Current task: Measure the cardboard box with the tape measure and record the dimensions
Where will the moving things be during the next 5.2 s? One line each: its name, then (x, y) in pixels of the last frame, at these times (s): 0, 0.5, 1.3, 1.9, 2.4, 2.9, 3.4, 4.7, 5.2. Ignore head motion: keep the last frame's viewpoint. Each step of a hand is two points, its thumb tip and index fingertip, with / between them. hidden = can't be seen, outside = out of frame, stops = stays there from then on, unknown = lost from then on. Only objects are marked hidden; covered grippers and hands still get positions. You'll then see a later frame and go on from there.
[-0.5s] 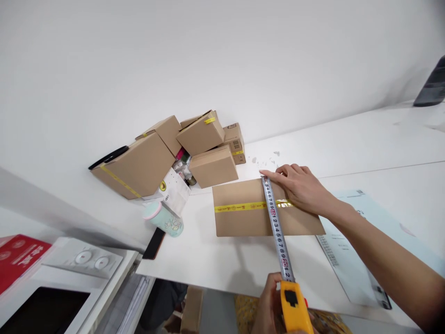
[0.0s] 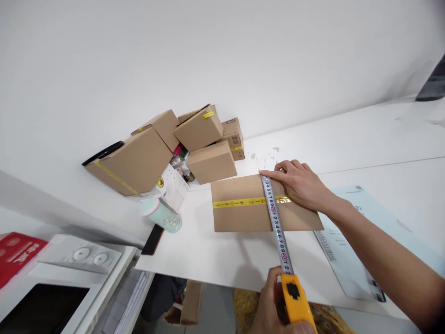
yellow tape measure: (296, 301) (295, 303) (292, 330) (258, 243) (237, 189) stops
cardboard box with yellow tape stripe: (265, 203) (265, 203) (241, 200) stops
black and clear pen: (374, 287) (374, 287) (374, 287) (374, 287) (387, 267) (384, 282) (396, 271) (385, 272) (387, 275)
right hand: (284, 175)/(260, 173) (285, 175)/(262, 168) (355, 189)/(328, 172) (356, 245)/(357, 249) (374, 247)/(357, 239) (347, 252)/(338, 245) (335, 253)/(343, 261) (334, 259)/(345, 271) (335, 258)/(344, 269)

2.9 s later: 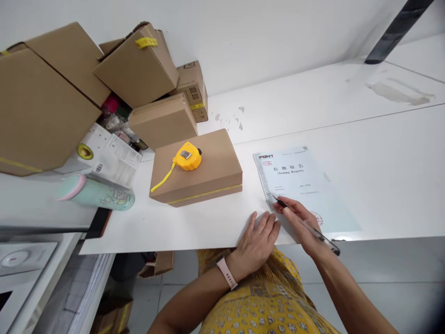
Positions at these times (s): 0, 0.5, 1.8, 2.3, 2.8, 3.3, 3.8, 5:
black and clear pen: (306, 225) (315, 215) (307, 216) (308, 217) (314, 214) stops
right hand: (285, 206)/(279, 200) (276, 206)/(281, 211) (275, 211)/(281, 218) (275, 210)/(281, 217) stops

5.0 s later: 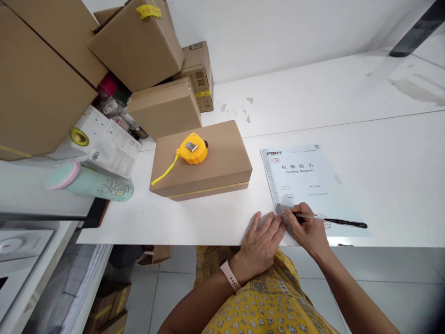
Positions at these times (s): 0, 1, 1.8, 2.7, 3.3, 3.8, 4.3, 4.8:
yellow tape measure: (193, 149) (193, 149) (193, 149) (193, 149) (193, 149) (196, 150) (213, 177) (171, 166)
black and clear pen: (323, 219) (323, 219) (327, 218) (323, 219) (337, 229) (312, 202) stops
left hand: (275, 240)/(284, 222) (275, 239)/(285, 223) (276, 240)/(284, 223) (276, 240)/(285, 223) (277, 241)/(284, 223) (203, 168)/(188, 152) (190, 179)/(212, 171) (142, 165)/(158, 156)
right hand: (285, 209)/(290, 217) (285, 209)/(290, 217) (286, 206)/(293, 216) (285, 207)/(292, 216) (295, 202)/(297, 203) (313, 192)/(309, 176) (280, 201)/(268, 194) (257, 139)/(261, 162)

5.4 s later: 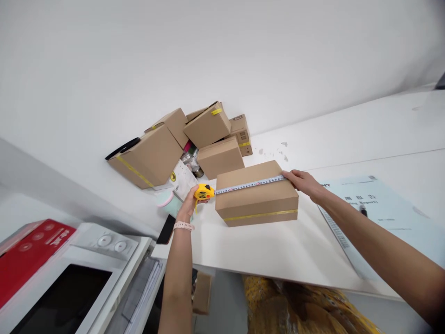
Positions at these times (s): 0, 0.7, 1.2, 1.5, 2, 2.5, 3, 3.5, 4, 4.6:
yellow tape measure: (204, 193) (206, 193) (205, 193) (256, 249) (277, 228) (284, 234) (271, 236) (216, 229) (225, 229) (305, 271)
cardboard box with yellow tape stripe: (256, 194) (256, 194) (256, 194) (256, 194) (256, 194) (256, 194) (256, 194) (255, 193) (270, 200) (265, 193)
left hand: (199, 185)/(206, 188) (200, 184)/(208, 187) (200, 185)/(206, 187) (262, 259)/(262, 227) (275, 223)/(284, 218) (283, 224)/(289, 219) (273, 234)/(272, 216) (217, 228)/(212, 217) (235, 230)/(220, 207) (319, 290)/(297, 245)
right hand: (280, 171)/(293, 181) (279, 172)/(286, 183) (280, 171)/(291, 179) (265, 155)/(272, 163) (255, 162)/(261, 168) (255, 162)/(264, 168) (265, 147)/(261, 155) (301, 191)/(289, 180) (292, 164)/(288, 167) (284, 159)/(285, 166)

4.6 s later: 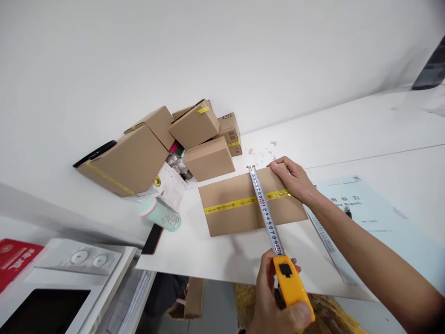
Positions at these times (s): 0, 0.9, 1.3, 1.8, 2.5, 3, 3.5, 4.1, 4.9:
yellow tape measure: (292, 286) (275, 276) (275, 275) (260, 306) (291, 323) (242, 227) (228, 192) stops
cardboard box with yellow tape stripe: (252, 201) (250, 200) (250, 200) (246, 203) (242, 198) stops
black and clear pen: (348, 214) (348, 214) (348, 214) (348, 214) (348, 214) (348, 214) (385, 229) (373, 227) (377, 239)
left hand: (305, 315)/(284, 256) (285, 302)/(274, 252) (287, 305)/(277, 255) outside/(260, 275) outside/(286, 283) (249, 238)/(229, 199) (259, 212)/(260, 194) (343, 294)/(351, 276) (342, 293)/(350, 274)
right hand: (271, 164)/(272, 171) (272, 169)/(250, 171) (272, 168)/(250, 171) (276, 199)/(257, 191) (375, 244)/(360, 242) (350, 235)/(365, 230) (377, 237)/(357, 232) (373, 233)/(344, 232) (337, 245)/(343, 251)

